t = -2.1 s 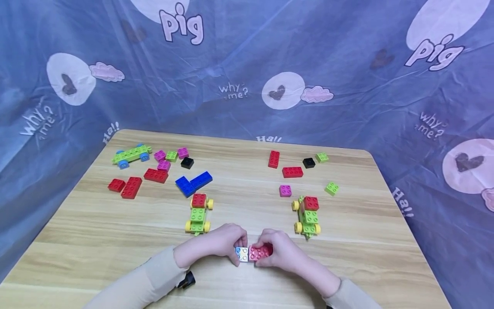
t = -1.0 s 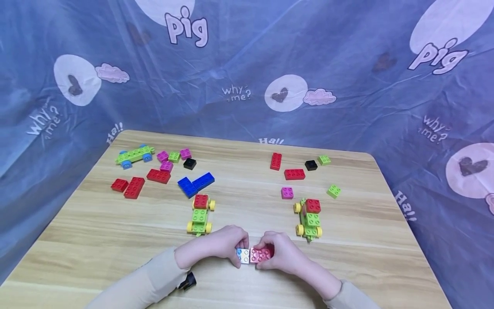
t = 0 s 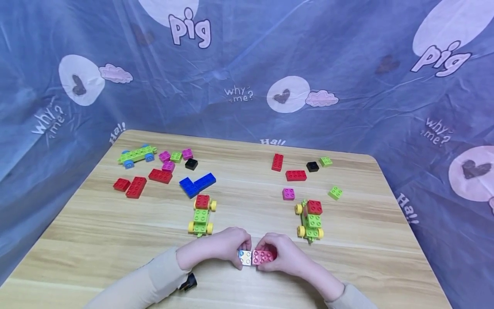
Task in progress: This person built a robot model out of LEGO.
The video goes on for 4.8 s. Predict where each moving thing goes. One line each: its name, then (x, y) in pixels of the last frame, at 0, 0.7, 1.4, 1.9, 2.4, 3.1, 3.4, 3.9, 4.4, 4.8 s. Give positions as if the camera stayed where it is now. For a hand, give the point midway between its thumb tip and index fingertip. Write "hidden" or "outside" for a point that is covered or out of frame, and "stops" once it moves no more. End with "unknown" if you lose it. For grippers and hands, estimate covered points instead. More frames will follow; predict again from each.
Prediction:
left hand: (248, 264) (251, 258) (182, 180) (156, 173) (158, 173) (161, 176) (160, 176) (160, 176) (159, 175) (160, 168)

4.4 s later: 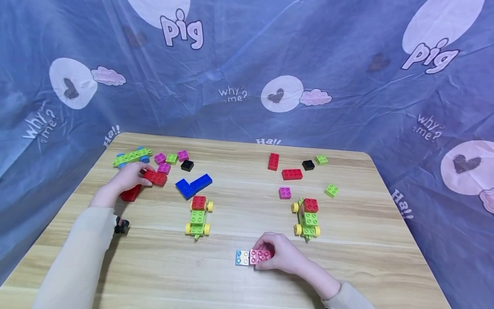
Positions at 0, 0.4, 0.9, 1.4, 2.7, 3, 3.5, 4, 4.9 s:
red 2x4 LEGO brick: (155, 178) (156, 169) (169, 162) (197, 177) (237, 248) (236, 251) (237, 254) stops
left hand: (155, 178) (155, 170) (171, 163) (200, 180) (238, 255) (238, 259) (238, 262) stops

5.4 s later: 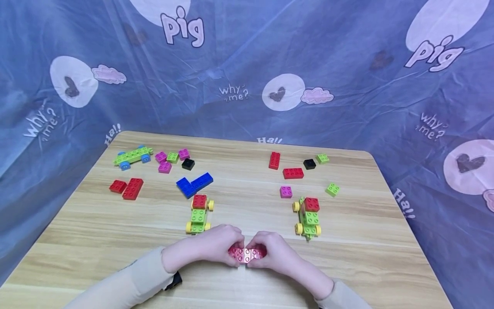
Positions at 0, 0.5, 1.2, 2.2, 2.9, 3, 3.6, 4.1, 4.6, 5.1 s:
red 2x4 LEGO brick: (238, 255) (238, 254) (238, 255) (238, 255) (239, 253) (240, 250) (241, 227) (237, 212) (234, 206) (233, 206)
red 2x4 LEGO brick: (259, 253) (257, 252) (256, 253) (257, 254) (257, 251) (259, 248) (261, 226) (258, 211) (254, 206) (252, 205)
left hand: (244, 263) (244, 263) (243, 263) (232, 263) (234, 261) (235, 258) (238, 230) (224, 208) (205, 198) (204, 201)
right hand: (251, 261) (253, 262) (252, 262) (248, 263) (249, 260) (249, 257) (250, 233) (246, 216) (243, 210) (240, 210)

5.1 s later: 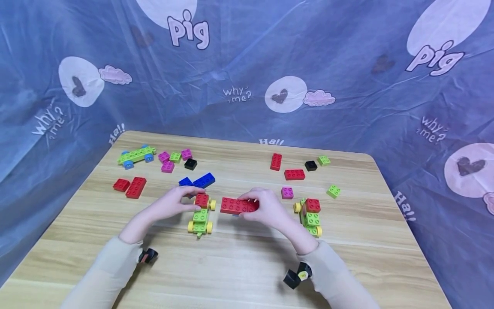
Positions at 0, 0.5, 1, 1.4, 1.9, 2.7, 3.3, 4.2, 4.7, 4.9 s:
green LEGO car with yellow wheels and red top: (201, 215) (202, 215) (207, 216) (214, 221) (219, 226) (221, 225) stops
left hand: (206, 200) (206, 202) (213, 204) (222, 208) (228, 215) (229, 215) (229, 215) (228, 209) stops

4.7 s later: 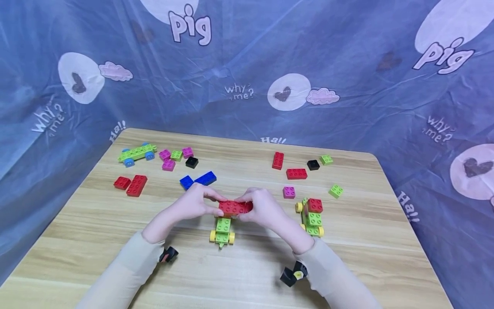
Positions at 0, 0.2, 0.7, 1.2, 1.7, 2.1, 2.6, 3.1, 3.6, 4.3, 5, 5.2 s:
red 2x4 LEGO brick: (249, 207) (249, 207) (249, 208) (250, 208) (256, 210) (258, 210) (258, 211) (258, 211) (258, 210) (258, 209) stops
green LEGO car with yellow wheels and red top: (313, 219) (313, 219) (313, 219) (313, 219) (313, 219) (313, 219) (313, 219) (313, 219) (313, 219) (302, 221) (276, 227) (273, 228)
left hand: (229, 209) (229, 209) (229, 209) (229, 209) (230, 209) (241, 204) (263, 205) (265, 213) (263, 215) (264, 213) stops
right hand: (240, 211) (240, 212) (241, 211) (239, 211) (248, 210) (260, 207) (300, 198) (324, 199) (322, 207) (311, 209) (283, 215) (280, 217)

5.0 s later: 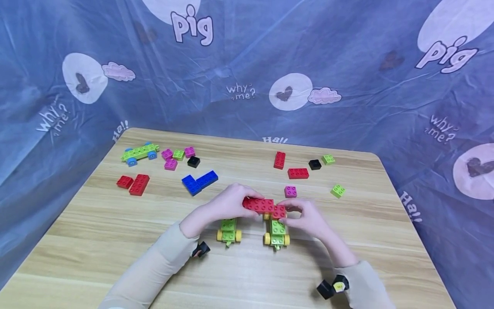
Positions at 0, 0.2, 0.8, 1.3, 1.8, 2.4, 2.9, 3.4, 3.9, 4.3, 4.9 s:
green LEGO car with yellow wheels and red top: (277, 227) (274, 228) (270, 229) stops
right hand: (285, 215) (281, 216) (276, 217) (275, 218) (274, 217) (274, 217) (276, 212) stops

